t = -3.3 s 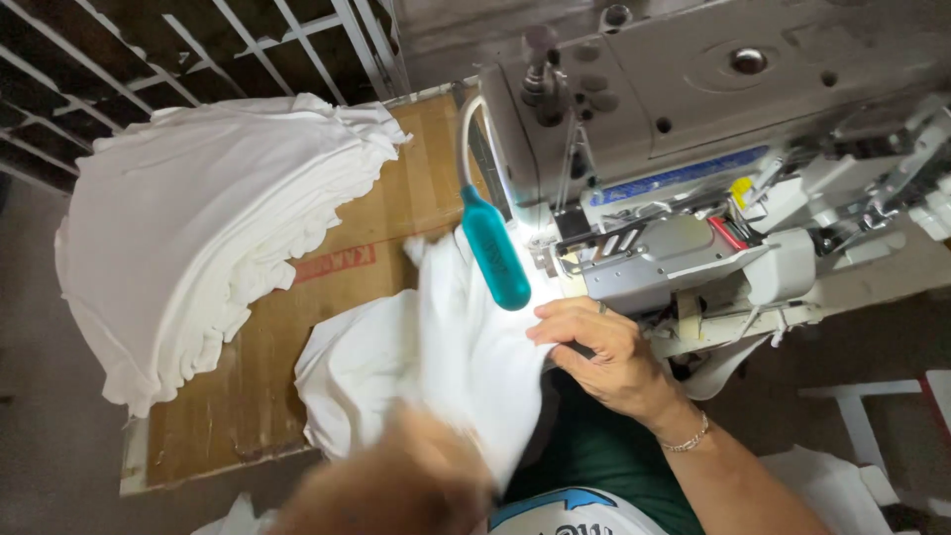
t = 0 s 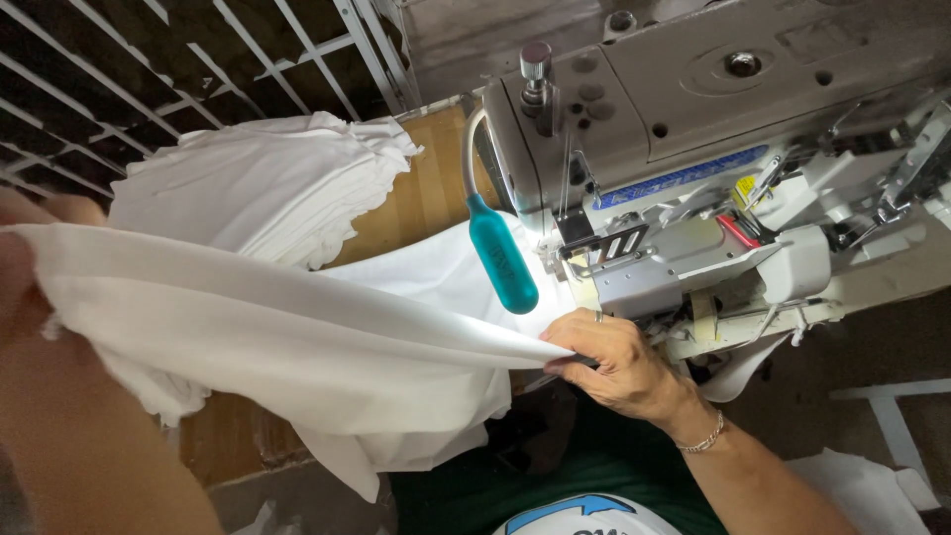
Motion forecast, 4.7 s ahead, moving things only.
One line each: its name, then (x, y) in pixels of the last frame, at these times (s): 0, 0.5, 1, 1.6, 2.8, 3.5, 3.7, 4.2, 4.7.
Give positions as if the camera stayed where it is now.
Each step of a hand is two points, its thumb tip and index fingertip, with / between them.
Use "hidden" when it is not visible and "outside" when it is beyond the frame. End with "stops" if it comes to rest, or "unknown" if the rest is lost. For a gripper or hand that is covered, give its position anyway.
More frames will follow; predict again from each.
white T-shirt: (357, 357) (390, 351) (411, 366) (425, 384) (388, 359) (378, 359) (377, 357) (382, 355) (388, 354)
left hand: (46, 238)/(70, 272) (227, 268)/(235, 261) (359, 286)/(361, 290) (482, 325)/(480, 333) (517, 358)/(528, 295) (523, 318)/(517, 279) (525, 321)/(516, 278) (522, 303)/(517, 262) (506, 273)/(505, 251)
right hand: (543, 364)/(541, 352) (546, 363)/(542, 345) (546, 357)/(550, 358) (547, 354)/(549, 355) (559, 317)/(548, 318) (553, 298)/(547, 299) (552, 299)/(546, 299) (559, 284)/(553, 281) (569, 283)/(572, 285)

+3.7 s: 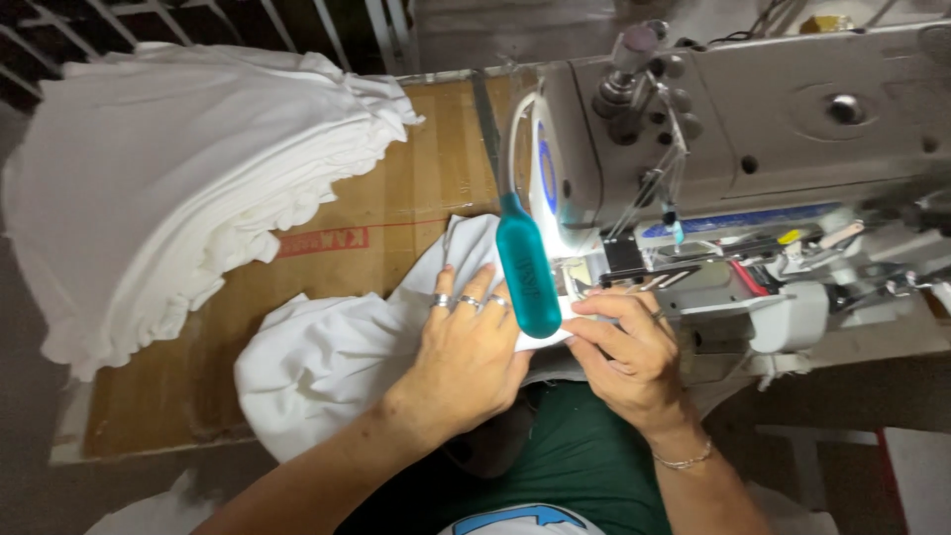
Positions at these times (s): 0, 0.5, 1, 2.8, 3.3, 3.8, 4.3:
white T-shirt: (357, 357) (363, 358) (370, 366) outside outside outside outside
white T-shirt: (156, 156) (156, 156) (156, 156) (156, 156) (156, 156) (156, 156) (161, 206)
left hand: (532, 344)/(529, 296) (530, 323)/(530, 278) (511, 284)/(514, 260) outside unknown
right hand: (567, 327)/(563, 327) (575, 310)/(570, 307) (592, 314)/(595, 318) outside outside outside (525, 467)/(513, 446)

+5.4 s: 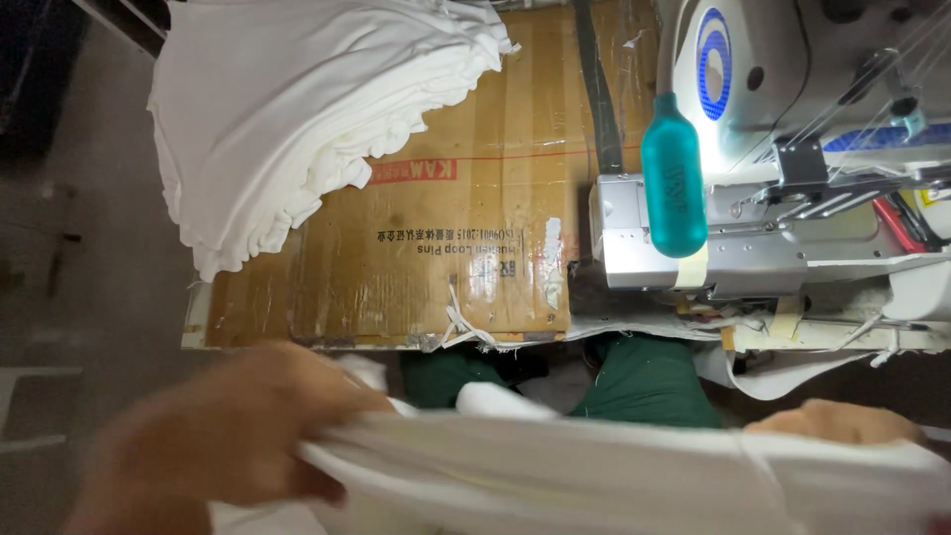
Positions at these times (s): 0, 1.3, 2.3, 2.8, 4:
white T-shirt: (565, 476) (503, 258) (506, 258) (489, 255) (526, 247)
left hand: (334, 506)/(369, 454) (576, 370)/(573, 363) (535, 315)/(540, 325) (529, 331)/(531, 327) (642, 224)/(614, 235)
right hand: (934, 511)/(890, 503) (625, 365)/(594, 353) (642, 343)/(635, 333) (633, 353)/(614, 351) (720, 329)/(698, 320)

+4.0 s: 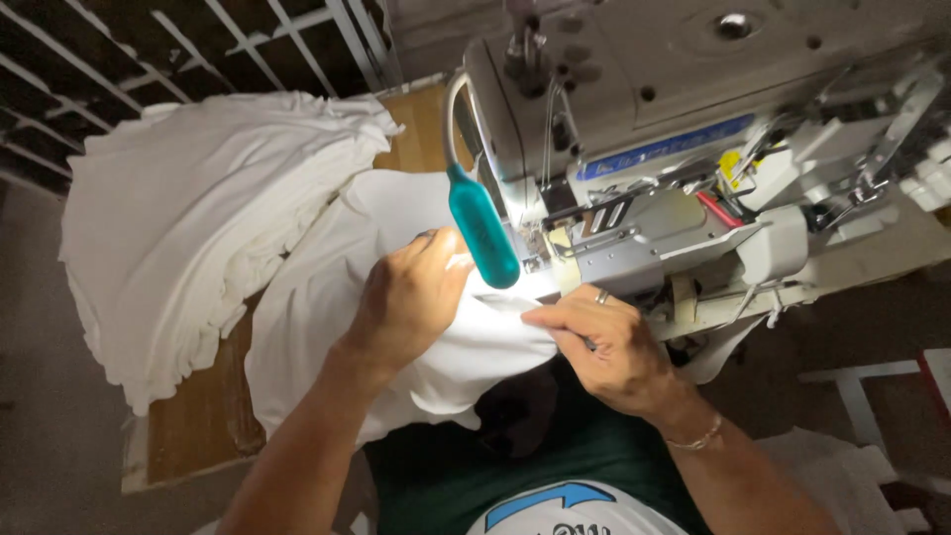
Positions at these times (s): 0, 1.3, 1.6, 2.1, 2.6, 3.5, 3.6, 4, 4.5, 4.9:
white T-shirt: (364, 305) (360, 280) (354, 264) (367, 301) (365, 274) (364, 261) (363, 261) (405, 304) (392, 310) (364, 249)
left hand: (468, 253)/(451, 269) (486, 231)/(469, 212) (449, 221)/(422, 168) (227, 321)/(250, 281) (485, 280)/(490, 296) (486, 270)/(460, 274) (482, 273)/(459, 276) (471, 270)/(459, 288) (449, 258)/(435, 276) (483, 309)/(475, 324)
right hand: (551, 322)/(531, 320) (552, 277)/(559, 291) (542, 269)/(526, 269) (508, 341)/(553, 326) (503, 354)/(503, 349) (545, 279)/(548, 300) (540, 282)/(544, 302) (557, 256)/(529, 236) (539, 265)/(532, 241) (526, 311)/(529, 309)

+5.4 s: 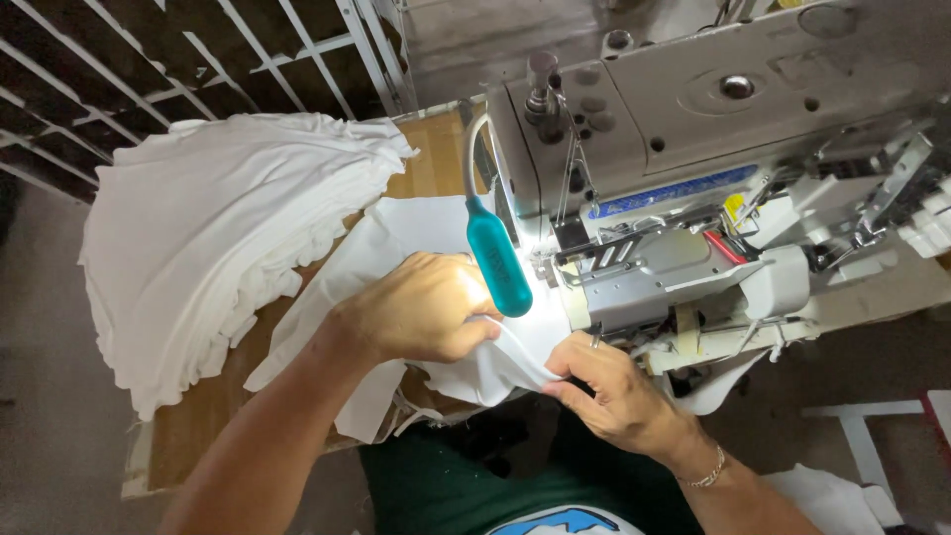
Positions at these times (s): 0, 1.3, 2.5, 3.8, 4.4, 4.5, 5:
white T-shirt: (364, 282) (376, 275) (372, 306) (357, 299) (356, 299) (354, 300) (352, 317)
left hand: (491, 330)/(480, 329) (512, 350)/(506, 346) (522, 335)/(530, 316) (503, 304)/(494, 313) (491, 283)/(495, 291) (490, 284)/(496, 289) (488, 274)/(490, 281)
right hand: (547, 383)/(562, 388) (542, 361)/(548, 363) (554, 338)/(547, 337) (548, 306)/(544, 311) (547, 298)/(541, 297) stops

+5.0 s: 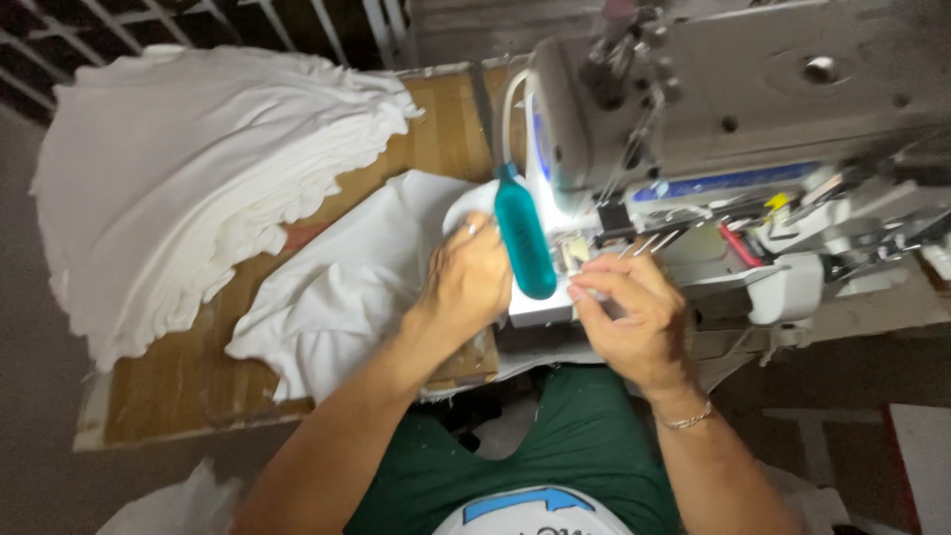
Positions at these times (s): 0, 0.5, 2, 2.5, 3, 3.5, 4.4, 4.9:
white T-shirt: (357, 282) (381, 280) (376, 370) (336, 364) (323, 369) (317, 363) (314, 359) (308, 359)
left hand: (507, 253)/(507, 261) (277, 320)/(246, 321) (370, 295)/(345, 239) (503, 445)/(475, 409) (477, 438)/(459, 411) (436, 412)/(438, 412) (395, 395)/(405, 398) (425, 430)/(416, 403)
right hand: (573, 285)/(573, 281) (515, 435)/(506, 406) (492, 369)/(491, 361) (499, 412)/(489, 395) (479, 410)/(467, 399) (498, 399)/(486, 381) (492, 382)/(486, 369) (462, 408)/(466, 384)

